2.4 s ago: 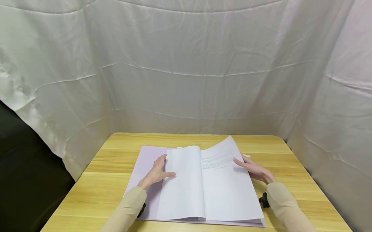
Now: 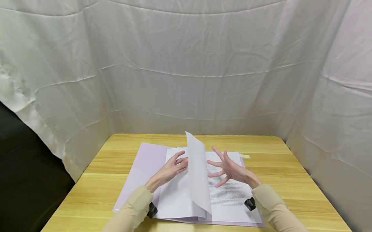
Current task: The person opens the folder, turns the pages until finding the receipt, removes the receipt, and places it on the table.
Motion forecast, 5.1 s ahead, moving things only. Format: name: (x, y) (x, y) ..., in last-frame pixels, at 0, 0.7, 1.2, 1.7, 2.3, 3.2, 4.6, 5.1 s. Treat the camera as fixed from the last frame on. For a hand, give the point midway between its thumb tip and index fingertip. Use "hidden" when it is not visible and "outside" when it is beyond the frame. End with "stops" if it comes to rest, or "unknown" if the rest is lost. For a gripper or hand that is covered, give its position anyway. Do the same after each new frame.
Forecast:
white printed page: (198, 175) (193, 175) (192, 176) (185, 177) (181, 176) (179, 180) (177, 178) (177, 178)
white printed page: (230, 188) (230, 188) (230, 188) (230, 188) (230, 188) (230, 188) (222, 177) (218, 171)
left hand: (187, 156) (184, 155) (183, 160) (178, 161) (169, 162) (169, 165) (169, 164) (171, 163)
right hand: (219, 148) (218, 150) (219, 152) (221, 156) (229, 158) (235, 154) (231, 157) (232, 154)

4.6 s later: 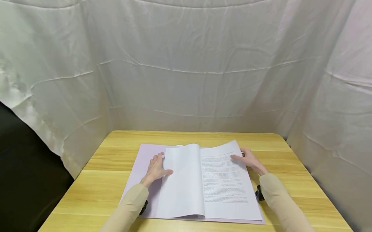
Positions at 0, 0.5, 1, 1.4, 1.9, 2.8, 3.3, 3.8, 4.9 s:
white printed page: (227, 181) (227, 178) (224, 176) (222, 175) (218, 174) (194, 174) (191, 175) (187, 177) (179, 180)
left hand: (169, 162) (171, 160) (172, 159) (174, 158) (178, 156) (183, 153) (180, 158) (175, 159) (168, 163)
right hand: (232, 155) (233, 152) (232, 152) (230, 151) (227, 146) (220, 146) (221, 148) (224, 151) (227, 160)

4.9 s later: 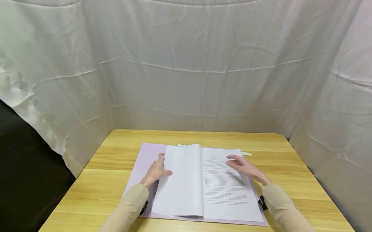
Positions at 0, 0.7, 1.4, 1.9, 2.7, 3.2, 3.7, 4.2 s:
white printed page: (228, 184) (228, 184) (227, 183) (228, 182) (229, 178) (224, 177) (218, 175) (201, 176)
left hand: (169, 162) (170, 165) (173, 165) (174, 165) (177, 163) (180, 162) (186, 158) (187, 154)
right hand: (228, 161) (235, 152) (237, 148) (235, 150) (235, 154) (234, 152) (228, 149) (221, 150)

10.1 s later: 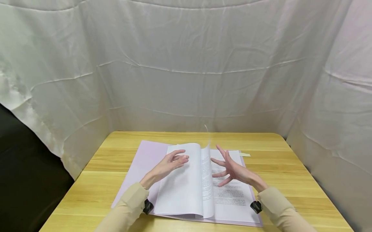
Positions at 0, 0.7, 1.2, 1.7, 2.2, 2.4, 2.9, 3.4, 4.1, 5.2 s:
white printed page: (208, 174) (196, 174) (197, 175) (190, 176) (181, 179) stops
white printed page: (231, 188) (231, 188) (231, 188) (231, 188) (231, 188) (231, 188) (226, 184) (226, 182) (226, 178) (223, 178)
left hand: (186, 155) (186, 156) (184, 159) (177, 160) (167, 163) (166, 164) (167, 169) (167, 169) (166, 170) (171, 163)
right hand: (222, 148) (219, 150) (219, 151) (227, 155) (235, 153) (236, 153) (236, 150) (234, 153) (235, 166) (231, 154)

